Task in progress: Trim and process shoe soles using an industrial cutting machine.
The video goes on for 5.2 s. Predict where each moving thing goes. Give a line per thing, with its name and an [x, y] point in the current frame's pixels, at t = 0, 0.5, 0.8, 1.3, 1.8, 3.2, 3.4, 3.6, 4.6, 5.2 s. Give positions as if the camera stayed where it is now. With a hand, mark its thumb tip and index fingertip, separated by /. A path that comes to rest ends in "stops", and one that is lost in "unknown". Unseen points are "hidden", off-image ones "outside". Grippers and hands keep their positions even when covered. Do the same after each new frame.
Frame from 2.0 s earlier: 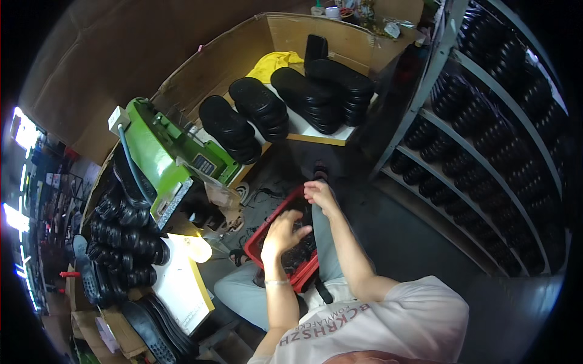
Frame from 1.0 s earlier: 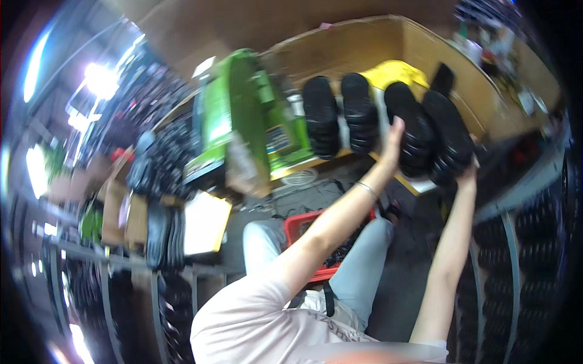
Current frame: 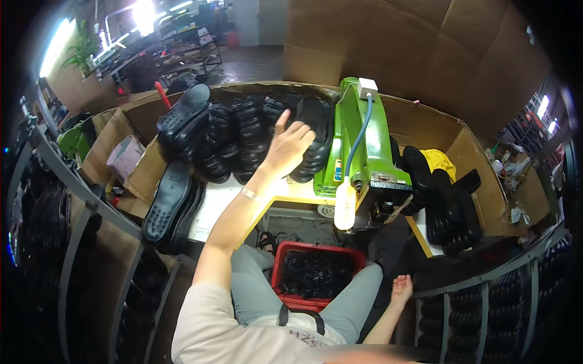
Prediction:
black rubber shoe sole: [313, 120] [321, 261] [368, 244] [323, 241] [330, 248] [333, 244] [355, 245] [374, 244] [323, 245] [358, 244]
left hand: [303, 144]/[310, 140] [291, 268]/[284, 249] [337, 251]/[329, 232] [293, 242]/[286, 226] [316, 254]/[313, 243] [293, 245]/[286, 233] [328, 248]/[318, 234] [351, 243]/[339, 231] [301, 247]/[298, 236] [327, 246]/[315, 234]
right hand: [410, 277]/[408, 275] [363, 264]/[369, 245] [396, 247]/[422, 235] [358, 244]/[387, 229] [336, 245]/[359, 236] [364, 251]/[387, 236] [386, 251]/[404, 241] [399, 254]/[415, 246] [340, 250]/[359, 240] [393, 255]/[412, 246]

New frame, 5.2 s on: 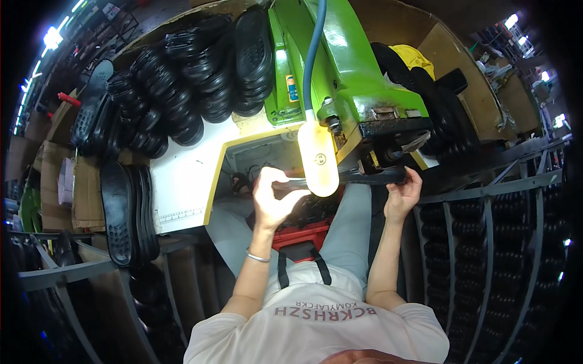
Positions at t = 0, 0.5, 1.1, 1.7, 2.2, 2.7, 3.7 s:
black rubber shoe sole: [343, 178] [329, 180] [311, 186] [338, 181] [321, 180] [412, 167] [364, 55]
black rubber shoe sole: [253, 45] [253, 45] [253, 45] [253, 45] [253, 45] [253, 45] [240, 45]
left hand: [305, 191]/[286, 181] [293, 190]/[270, 180] [300, 195]/[291, 183] [331, 194]/[316, 177] [270, 200]/[255, 182] [371, 241]/[378, 239] [254, 77]/[247, 63]
right hand: [387, 184]/[408, 169] [376, 180]/[393, 164] [326, 188]/[346, 172] [356, 185]/[362, 175] [360, 178]/[382, 166] [417, 205]/[430, 174] [440, 152]/[441, 145]

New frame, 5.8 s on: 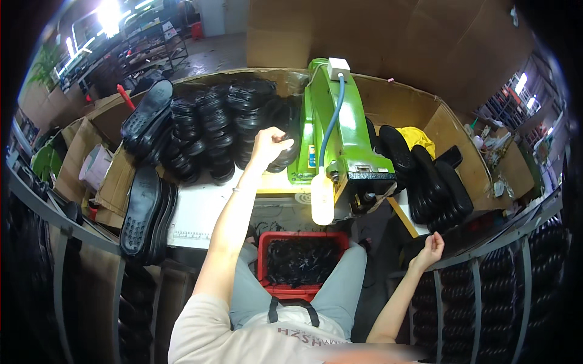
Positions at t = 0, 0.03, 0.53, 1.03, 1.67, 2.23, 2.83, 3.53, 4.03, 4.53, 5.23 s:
black rubber shoe sole: [285, 127] [286, 126] [281, 129] [251, 189] [343, 231] [311, 224] [326, 227] [346, 230] [341, 232] [356, 226] [347, 224]
left hand: [291, 146]/[285, 141] [292, 145]/[287, 142] [274, 125]/[273, 129] [201, 227]/[201, 235] [312, 243]/[302, 230] [268, 235]/[259, 223] [307, 237]/[305, 225] [322, 238]/[314, 228] [337, 236]/[323, 219] [319, 234]/[308, 223] [316, 236]/[304, 224]
right hand: [432, 235]/[438, 232] [429, 237]/[435, 233] [366, 238]/[369, 234] [300, 241]/[299, 228] [377, 233]/[394, 222] [339, 232]/[362, 214] [312, 235]/[339, 222] [365, 232]/[377, 227] [359, 232]/[367, 224] [378, 228]/[401, 221] [375, 233]/[401, 223]

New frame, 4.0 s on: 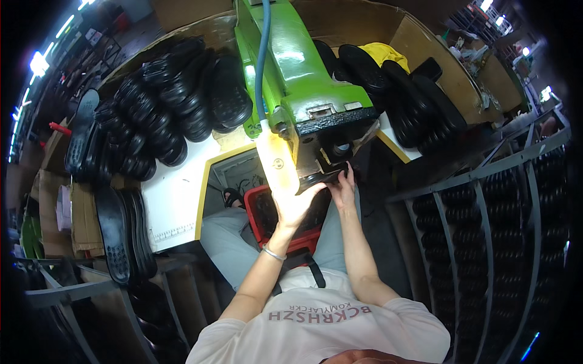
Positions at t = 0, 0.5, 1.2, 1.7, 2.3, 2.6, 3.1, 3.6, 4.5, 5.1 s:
black rubber shoe sole: [319, 180] [334, 175] [324, 178] [319, 179] [340, 171] [310, 182] [266, 201] [301, 184] [290, 191] [277, 203]
left hand: [316, 186]/[294, 172] [294, 191]/[277, 184] [291, 196]/[273, 188] [284, 195]/[266, 188] [297, 185]/[287, 181] [277, 198]/[256, 195] [238, 223]/[221, 220] [297, 195]/[287, 186] [251, 214]/[250, 195] [304, 206]/[293, 190]
right hand: [341, 170]/[347, 159] [362, 166]/[385, 152] [359, 174]/[387, 156] [353, 174]/[379, 154] [372, 167]/[398, 149] [346, 176]/[370, 153] [302, 194]/[316, 176] [305, 190]/[313, 171] [322, 188]/[340, 170] [315, 202]/[317, 174]

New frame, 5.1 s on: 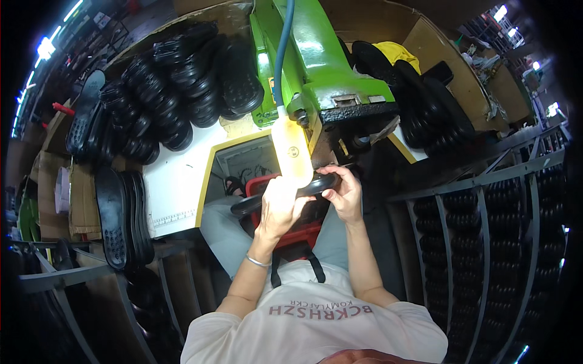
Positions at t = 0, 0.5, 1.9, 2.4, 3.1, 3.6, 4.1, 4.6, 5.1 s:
black rubber shoe sole: [284, 194] [310, 179] [382, 63] [382, 60] [375, 60] stops
black rubber shoe sole: [240, 76] [240, 76] [211, 146] [283, 192] [325, 180] [287, 184] [279, 183] [304, 177] [318, 179]
left hand: [311, 199]/[301, 181] [309, 192]/[288, 178] [205, 192]/[187, 179] [258, 226]/[244, 206] [282, 208]/[277, 185] [244, 210]/[239, 190] [249, 210]/[237, 197] [301, 185]/[296, 176] [314, 184]/[303, 174]
right hand: [322, 194]/[326, 167] [317, 183]/[334, 160] [407, 87]/[401, 79] [375, 70]/[384, 67] [367, 167]/[378, 142] [333, 170]/[357, 143] [305, 180]/[331, 160] [307, 178]/[325, 160] [336, 179]/[342, 170]

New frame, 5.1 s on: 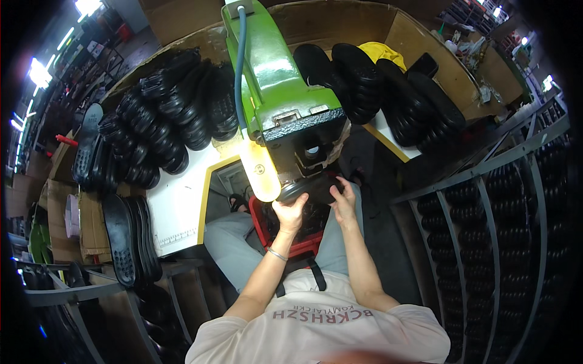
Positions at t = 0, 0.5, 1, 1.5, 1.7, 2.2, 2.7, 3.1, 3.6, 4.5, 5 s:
black rubber shoe sole: [310, 189] [310, 185] [329, 179] [310, 183] [289, 191] [275, 198] [337, 171] [294, 189] [272, 200] [329, 180] [309, 184]
left hand: [306, 195]/[295, 186] [313, 190]/[292, 178] [309, 193]/[290, 174] [270, 203]/[257, 197] [244, 212]/[233, 207] [244, 219]/[232, 212] [307, 187]/[280, 178] [261, 207]/[240, 201] [243, 221]/[233, 216] [292, 200]/[271, 186] [272, 200]/[257, 195]
right hand: [330, 187]/[335, 177] [324, 186]/[324, 177] [343, 180]/[354, 170] [344, 177]/[364, 157] [323, 185]/[342, 160] [309, 191]/[326, 171] [374, 165]/[391, 149] [335, 180]/[351, 157] [306, 198]/[323, 173] [363, 182]/[382, 160] [347, 175]/[365, 151]

